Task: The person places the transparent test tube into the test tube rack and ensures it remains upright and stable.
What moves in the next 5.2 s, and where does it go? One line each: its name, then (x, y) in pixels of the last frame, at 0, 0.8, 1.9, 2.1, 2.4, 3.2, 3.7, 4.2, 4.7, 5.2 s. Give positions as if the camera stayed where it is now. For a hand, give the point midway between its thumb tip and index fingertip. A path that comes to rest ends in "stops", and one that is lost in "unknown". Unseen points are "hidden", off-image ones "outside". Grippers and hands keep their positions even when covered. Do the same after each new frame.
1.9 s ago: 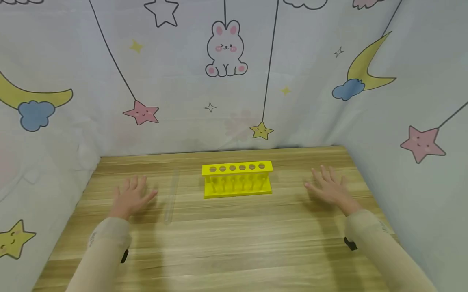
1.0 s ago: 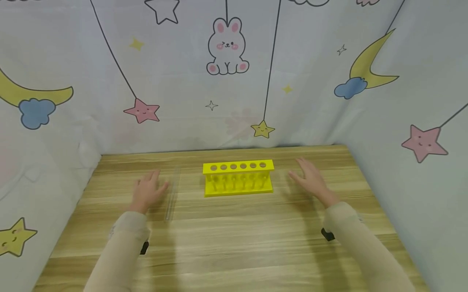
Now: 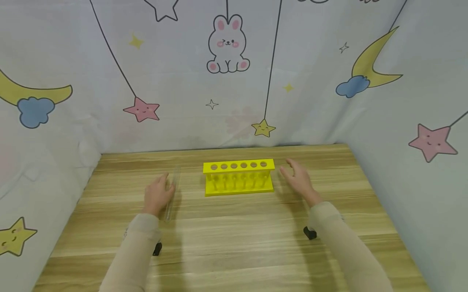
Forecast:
right hand: (278, 163) (270, 158) (263, 157) stops

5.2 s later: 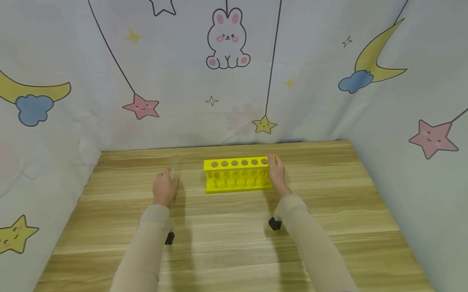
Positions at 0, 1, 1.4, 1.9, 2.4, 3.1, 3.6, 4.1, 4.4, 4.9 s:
transparent test tube: (171, 184) (166, 176) (166, 173) (166, 169) (167, 166) (171, 159) (175, 154) (178, 150) (180, 147) (185, 142)
left hand: (170, 173) (164, 164) (164, 161) (166, 156) (167, 153) (171, 148) (174, 143) (177, 139) (180, 135) (184, 133)

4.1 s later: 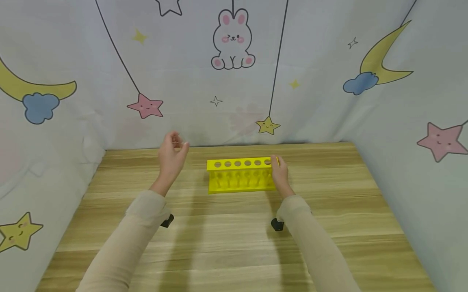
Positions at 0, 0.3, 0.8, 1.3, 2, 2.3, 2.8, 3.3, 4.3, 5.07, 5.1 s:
transparent test tube: (182, 150) (184, 147) (189, 142) (197, 139) (205, 137) (208, 138) (211, 138) (212, 139) (213, 143) stops
left hand: (181, 138) (184, 135) (188, 133) (196, 130) (203, 130) (205, 130) (210, 131) (210, 132) (211, 135) (212, 139) (212, 139)

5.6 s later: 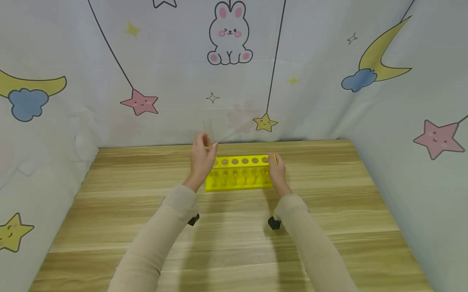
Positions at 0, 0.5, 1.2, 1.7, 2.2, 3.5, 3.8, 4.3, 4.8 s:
transparent test tube: (211, 148) (212, 151) (213, 153) (213, 155) (213, 157) (214, 160) stops
left hand: (210, 140) (210, 143) (211, 146) (211, 148) stops

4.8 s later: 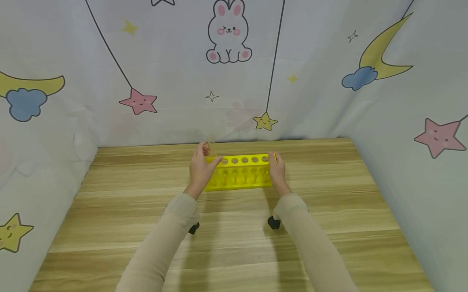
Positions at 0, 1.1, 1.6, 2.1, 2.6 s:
left hand: (211, 149) (207, 158) (202, 160) (196, 162) (188, 165)

